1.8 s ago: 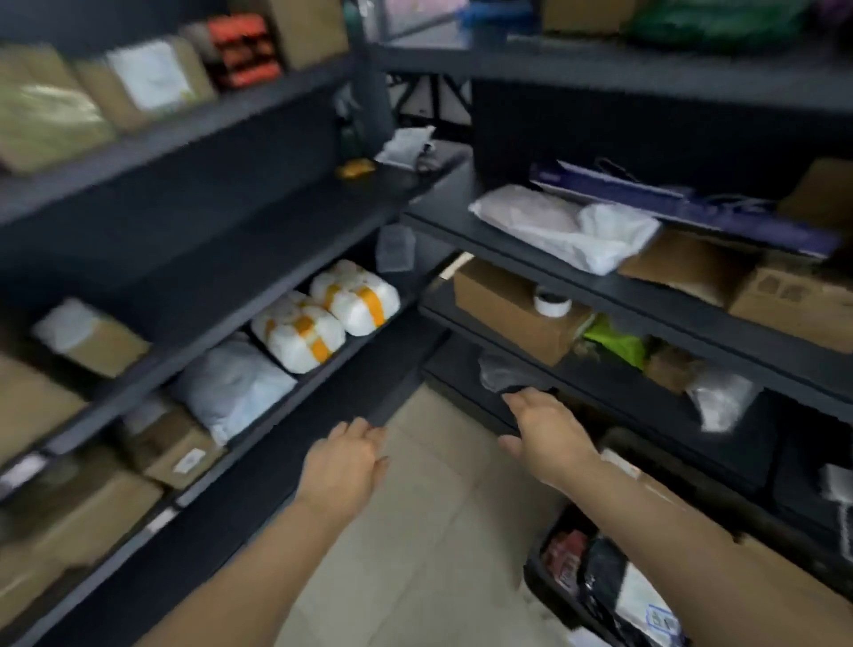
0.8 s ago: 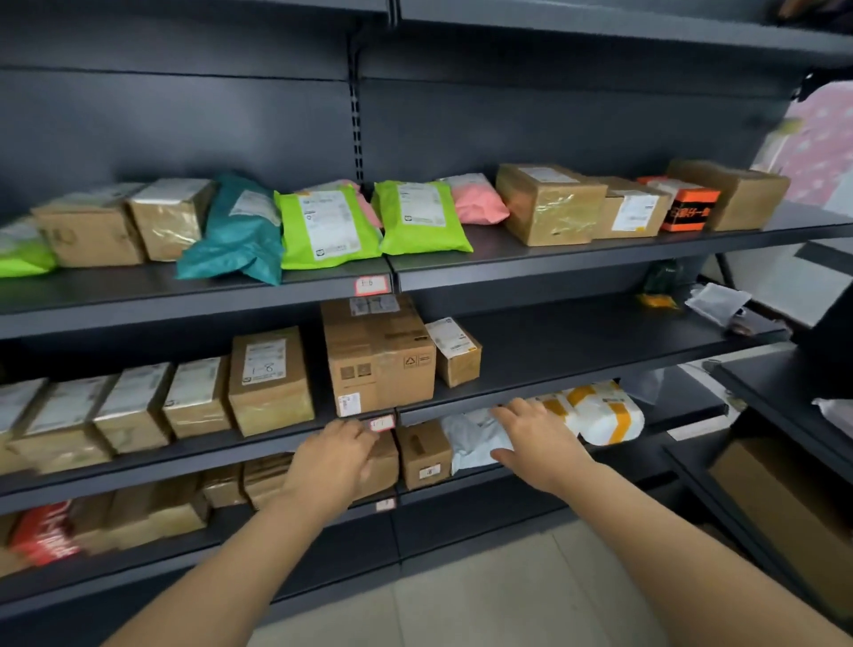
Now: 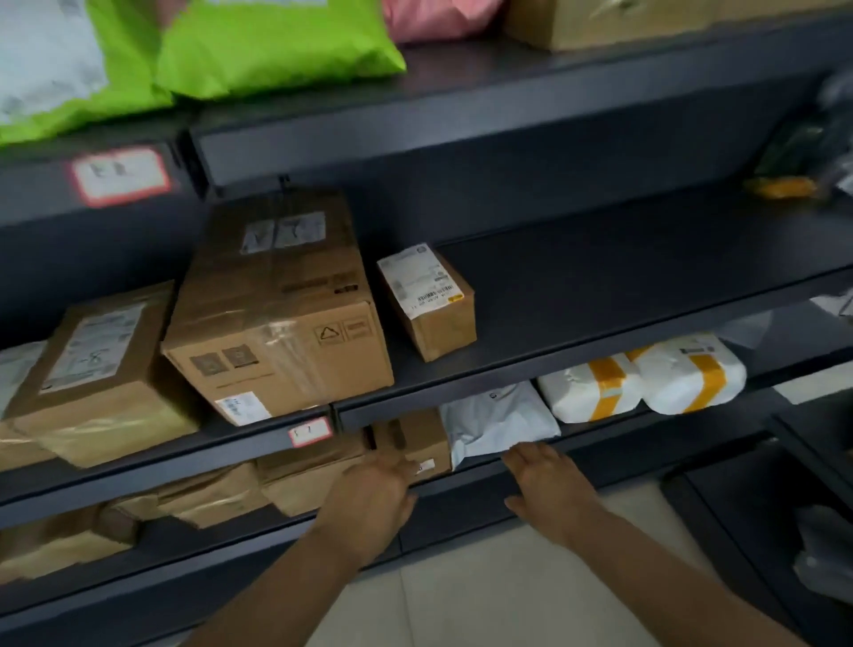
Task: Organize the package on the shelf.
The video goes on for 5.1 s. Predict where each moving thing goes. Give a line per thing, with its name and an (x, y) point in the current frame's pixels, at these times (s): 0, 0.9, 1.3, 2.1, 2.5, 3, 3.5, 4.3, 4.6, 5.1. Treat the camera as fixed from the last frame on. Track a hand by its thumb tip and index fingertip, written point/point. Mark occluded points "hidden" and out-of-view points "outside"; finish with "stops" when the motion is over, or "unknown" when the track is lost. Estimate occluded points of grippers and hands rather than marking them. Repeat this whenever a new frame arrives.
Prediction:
large cardboard box with scribbled label: (307, 474) (307, 474) (307, 474) (306, 467) (307, 475) (310, 473) (310, 464) (319, 453) stops
left hand: (411, 524)/(414, 496) (412, 456)/(415, 419) (409, 458)/(411, 420) (314, 477)/(291, 435) (294, 488)/(301, 477) (290, 491)/(292, 471) (261, 493)/(281, 456) (82, 548)/(70, 512) (78, 535)/(62, 502) (76, 534)/(67, 499)
right hand: (502, 490)/(499, 445) (455, 433)/(446, 413) (430, 412)/(427, 393) (379, 439)/(389, 418) (318, 460)/(325, 413) (324, 472)/(325, 440) (311, 463)/(303, 438) (146, 526)/(134, 483) (147, 532)/(148, 494) (91, 527)/(92, 491)

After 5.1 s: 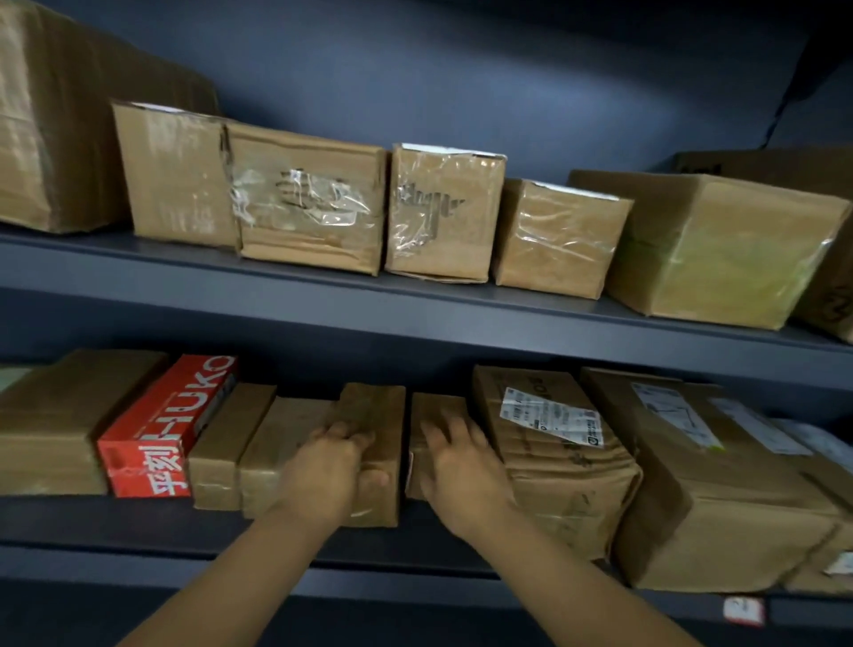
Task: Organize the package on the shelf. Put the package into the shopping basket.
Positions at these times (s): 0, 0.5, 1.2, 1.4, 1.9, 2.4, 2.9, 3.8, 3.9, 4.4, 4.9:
small cardboard box with red-stamped label: (435, 438) (439, 452) (485, 455) (482, 456) (484, 474) outside hidden hidden hidden hidden hidden
left hand: (392, 465)/(377, 417) (382, 471)/(373, 422) (386, 433)/(358, 403) (435, 447)/(418, 445) (508, 503)/(470, 464) outside unknown
right hand: (422, 462)/(425, 415) (417, 450)/(443, 418) (527, 421)/(518, 414) (538, 433)/(525, 428) (530, 509)/(532, 474) outside unknown

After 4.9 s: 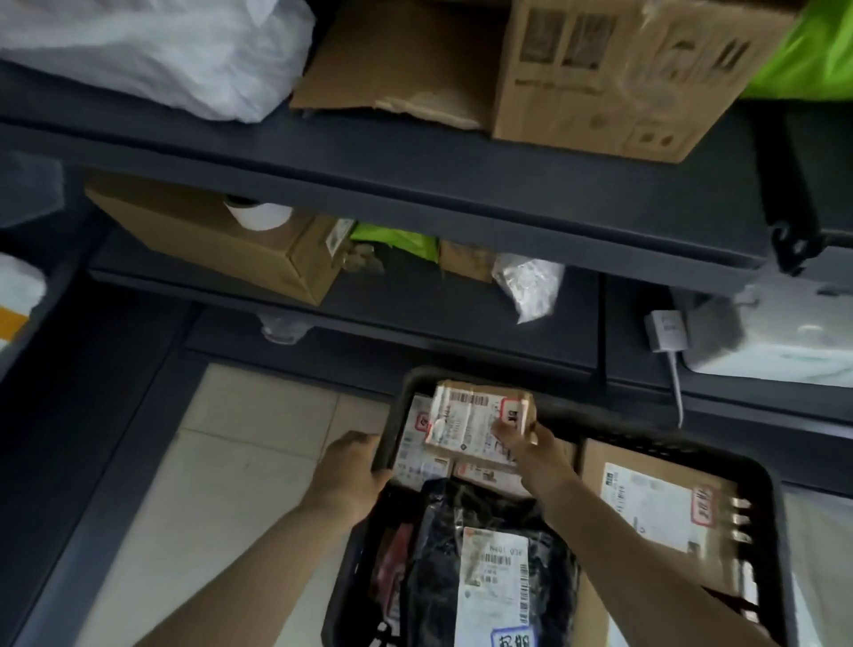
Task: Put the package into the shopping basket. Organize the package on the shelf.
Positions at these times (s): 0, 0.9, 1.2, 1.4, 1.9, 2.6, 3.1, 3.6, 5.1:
small cardboard box with red-stamped label: (480, 423) (382, 524) hidden hidden hidden hidden hidden hidden hidden
left hand: (391, 463)/(386, 434) outside unknown
right hand: (496, 427)/(505, 430) (249, 425)/(288, 342) unknown

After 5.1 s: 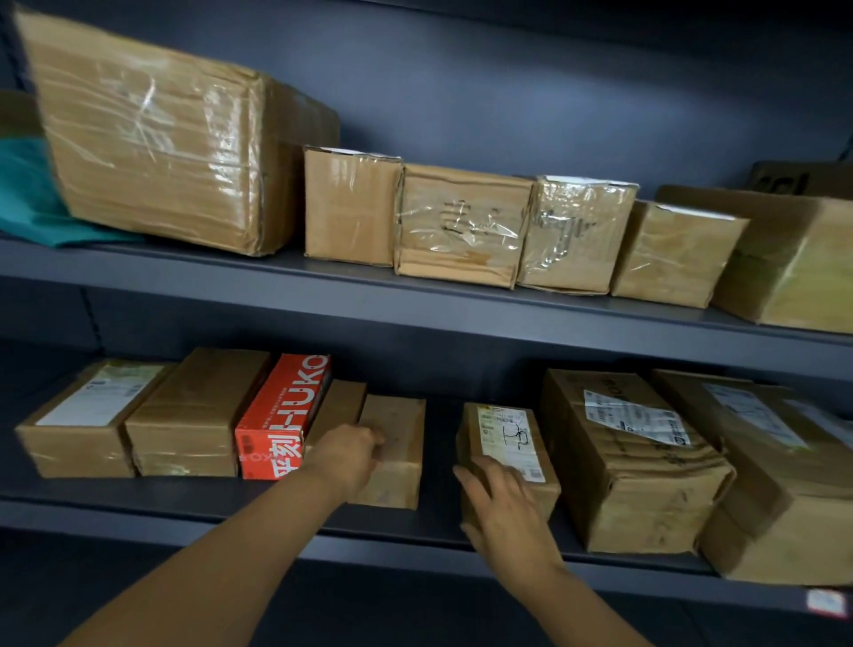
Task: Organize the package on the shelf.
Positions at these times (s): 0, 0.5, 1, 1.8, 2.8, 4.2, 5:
small cardboard box with handwritten yellowish label: (507, 460) (526, 460) (534, 461) stops
small cardboard box with white label: (391, 450) (391, 450) (394, 446) (428, 453) (425, 467) (460, 458) (460, 458)
slim cardboard box with red-stamped label: (337, 414) (337, 414) (337, 430) (339, 428) (346, 439) (366, 441) (369, 433)
red HUKO box: (283, 415) (283, 415) (283, 415) (283, 415) (283, 415) (285, 408) (296, 429)
left hand: (372, 452)/(385, 427) (378, 453)/(390, 432) (320, 456)/(346, 420) (357, 455)/(341, 439) (317, 444)/(321, 424) (304, 430)/(284, 390) (301, 427)/(270, 404)
right hand: (462, 570)/(455, 487) (455, 537)/(478, 477) (349, 476)/(386, 433) (449, 424)/(451, 429) (408, 479)/(412, 432) (366, 459)/(393, 438) (369, 461)/(403, 431)

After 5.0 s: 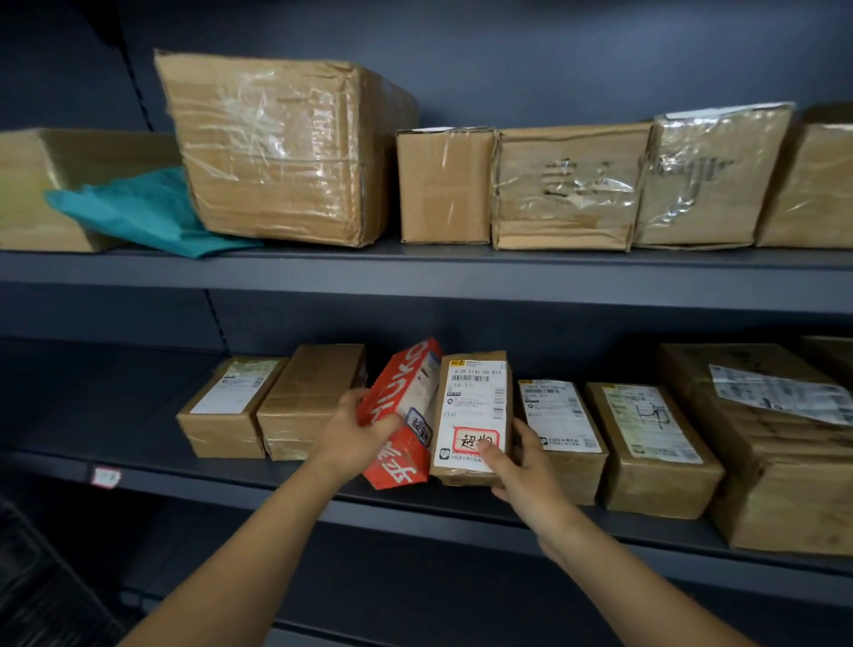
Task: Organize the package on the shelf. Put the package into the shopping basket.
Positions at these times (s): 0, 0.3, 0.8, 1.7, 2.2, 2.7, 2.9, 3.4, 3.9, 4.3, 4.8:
red HUKO box: (401, 414) (390, 427) (390, 425) hidden hidden hidden hidden hidden hidden hidden hidden
left hand: (406, 411)/(374, 391) (367, 474)/(350, 439) (372, 479)/(362, 448) unknown

